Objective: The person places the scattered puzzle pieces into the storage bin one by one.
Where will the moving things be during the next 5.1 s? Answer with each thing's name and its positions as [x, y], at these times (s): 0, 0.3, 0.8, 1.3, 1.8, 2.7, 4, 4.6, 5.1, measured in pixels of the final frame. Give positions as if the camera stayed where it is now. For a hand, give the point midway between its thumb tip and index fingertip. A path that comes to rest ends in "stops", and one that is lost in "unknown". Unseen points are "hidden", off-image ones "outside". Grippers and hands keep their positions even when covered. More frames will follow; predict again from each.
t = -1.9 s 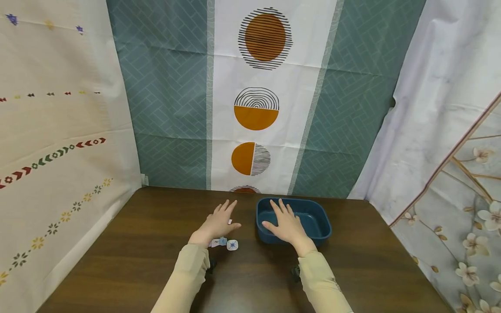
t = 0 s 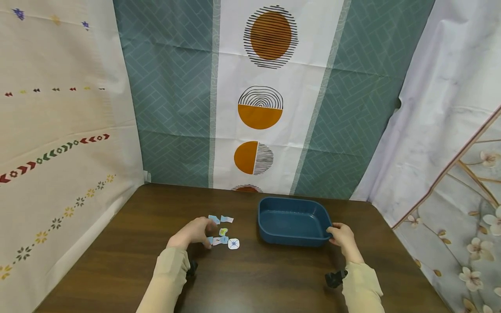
pink and blue puzzle piece: [221, 240] [221, 240] [221, 240] [221, 240] [220, 241] [221, 235] [272, 206] [299, 209] [300, 217]
left hand: [210, 239] [210, 242] [215, 243] [216, 243] [214, 244] [214, 239] [265, 208] [292, 212] [294, 218]
right hand: [329, 228] [327, 229] [326, 230] [323, 230] [322, 230] stops

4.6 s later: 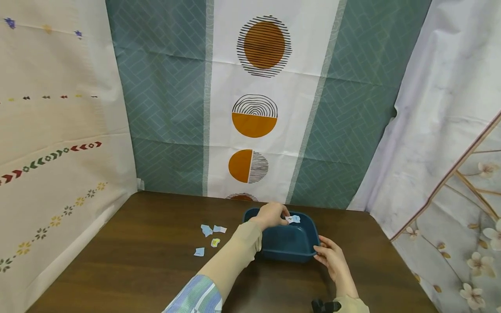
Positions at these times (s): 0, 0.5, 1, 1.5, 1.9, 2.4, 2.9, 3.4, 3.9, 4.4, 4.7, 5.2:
pink and blue puzzle piece: [293, 219] [295, 227] [294, 232] stops
left hand: [287, 221] [289, 228] [288, 233] [288, 231] [286, 229] [275, 218] [247, 205] [225, 213] [215, 223] [212, 229] stops

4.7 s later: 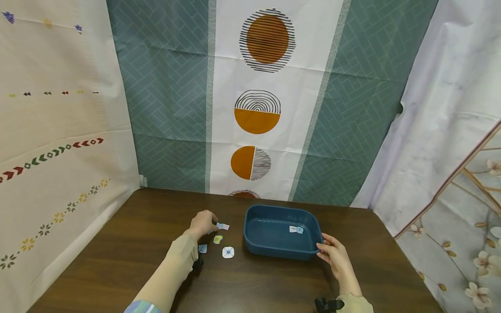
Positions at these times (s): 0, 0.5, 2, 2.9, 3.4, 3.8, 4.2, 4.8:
blue and white oblong puzzle piece: [222, 226] [222, 224] [274, 210] [281, 221] [281, 225] stops
left hand: [215, 227] [214, 224] [267, 210] [276, 222] [276, 225] [274, 228] [274, 228] [273, 220]

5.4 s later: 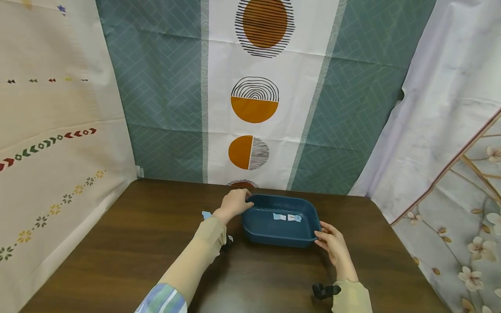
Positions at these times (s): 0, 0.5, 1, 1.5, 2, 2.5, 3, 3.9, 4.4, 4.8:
light blue irregular puzzle piece: [207, 215] [207, 215] [207, 215] [207, 215] [208, 216] [216, 205] [233, 194] [264, 204] [267, 209] [267, 213]
left hand: [250, 201] [220, 205] [204, 216] [203, 219] [203, 219] [210, 208] [228, 196] [260, 205] [262, 213] [263, 218]

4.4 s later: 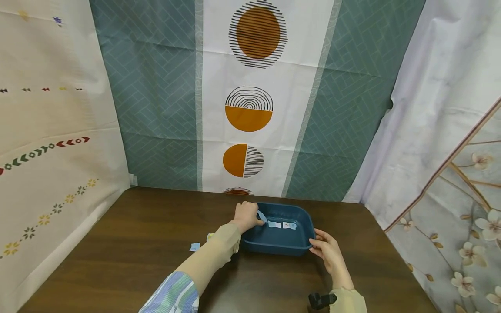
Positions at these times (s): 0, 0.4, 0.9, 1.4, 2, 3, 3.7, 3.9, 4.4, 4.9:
left hand: [257, 221] [258, 225] [258, 227] [257, 230] [254, 212] [213, 222] [217, 250] [218, 252] [217, 254] [216, 249]

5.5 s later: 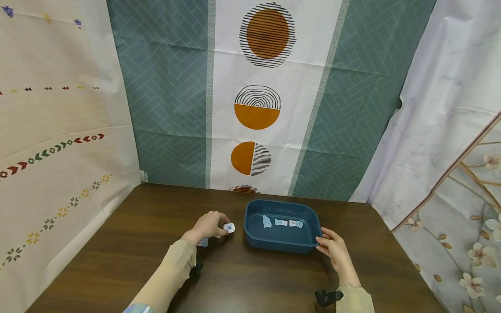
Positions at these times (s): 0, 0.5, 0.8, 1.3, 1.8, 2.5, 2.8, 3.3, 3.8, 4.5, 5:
white puzzle piece with blue star: [229, 228] [237, 211] [249, 209] [274, 214] [293, 226] [297, 232] [294, 234] stops
left hand: [226, 230] [235, 214] [247, 212] [272, 217] [290, 228] [295, 233] [292, 236] [292, 238] [293, 233] [271, 219] [249, 213]

